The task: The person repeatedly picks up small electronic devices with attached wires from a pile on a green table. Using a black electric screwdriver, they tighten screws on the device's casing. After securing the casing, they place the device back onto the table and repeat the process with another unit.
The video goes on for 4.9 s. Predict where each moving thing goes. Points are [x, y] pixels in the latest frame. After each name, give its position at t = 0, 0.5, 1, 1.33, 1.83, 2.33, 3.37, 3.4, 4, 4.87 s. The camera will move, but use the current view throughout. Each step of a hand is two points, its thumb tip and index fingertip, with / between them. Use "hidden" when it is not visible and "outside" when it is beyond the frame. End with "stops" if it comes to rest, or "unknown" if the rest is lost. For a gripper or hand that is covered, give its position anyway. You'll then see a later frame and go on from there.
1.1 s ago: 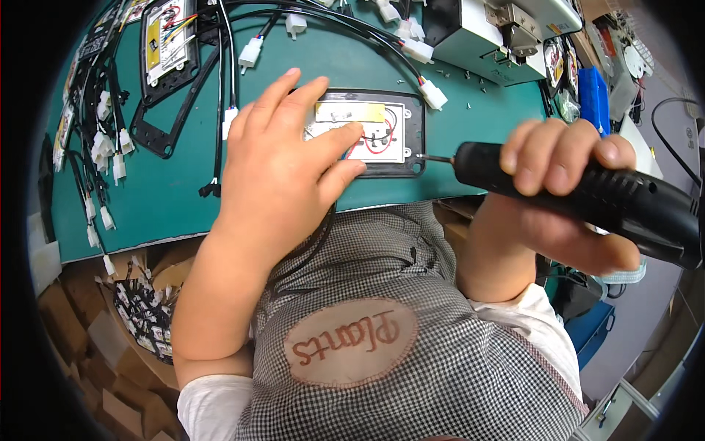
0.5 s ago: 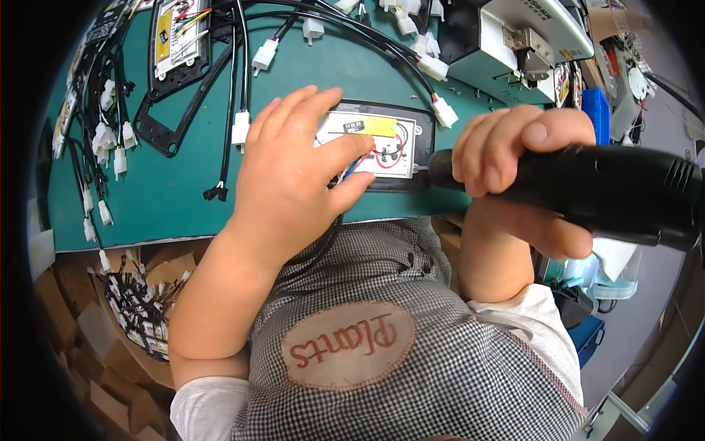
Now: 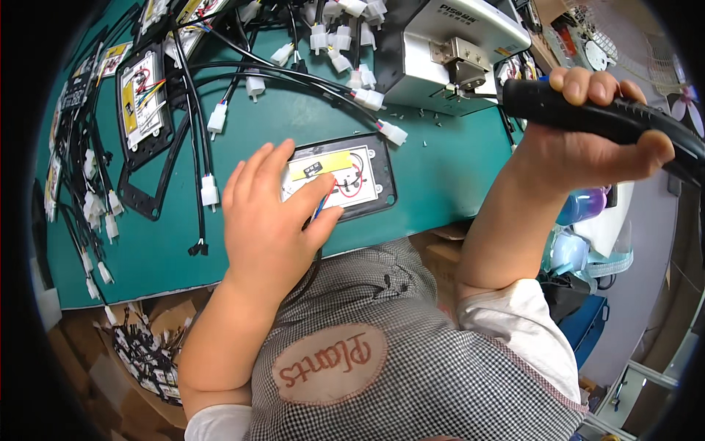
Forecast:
black electric screwdriver: [600, 117] [552, 138] [352, 224] [343, 261] [497, 171] [518, 118] [463, 80] [466, 84] [498, 90] [487, 79]
wired device in black casing: [331, 180] [329, 184] [303, 186] [310, 186] [317, 196] hidden hidden hidden hidden hidden
black plastic casing frame: hidden hidden hidden hidden hidden hidden hidden hidden [304, 196] [283, 200]
left hand: [326, 210]/[321, 178] [305, 221]/[311, 175] [289, 221]/[281, 160] [311, 227]/[298, 158] [285, 230]/[288, 182] unknown
right hand: [665, 185]/[634, 90] [644, 219]/[590, 86] [453, 346]/[301, 153] [384, 375]/[278, 195] [596, 255]/[500, 106] [603, 169]/[500, 68] [538, 107]/[441, 65] [541, 107]/[444, 62] [583, 99]/[520, 46] [566, 83]/[496, 46]

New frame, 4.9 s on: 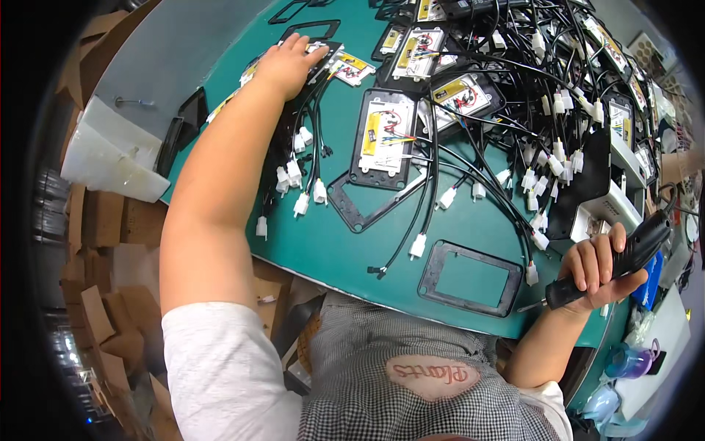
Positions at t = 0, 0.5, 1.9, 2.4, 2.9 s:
black electric screwdriver: [609, 262] [613, 269] [635, 309] [658, 288] [630, 291]
black plastic casing frame: [470, 278] [470, 278] [475, 278] [492, 281] [491, 281]
white and yellow wired module: [295, 60] [128, 14] [482, 282] [499, 282] [499, 283]
left hand: [296, 69]/[320, 47] [121, 24]/[120, 6] [451, 290]/[468, 273] [461, 295]/[481, 276] [463, 296]/[481, 276]
right hand: [644, 276]/[621, 245] [646, 285]/[624, 250] [657, 356]/[663, 291] [672, 325]/[672, 263] [654, 332]/[640, 265]

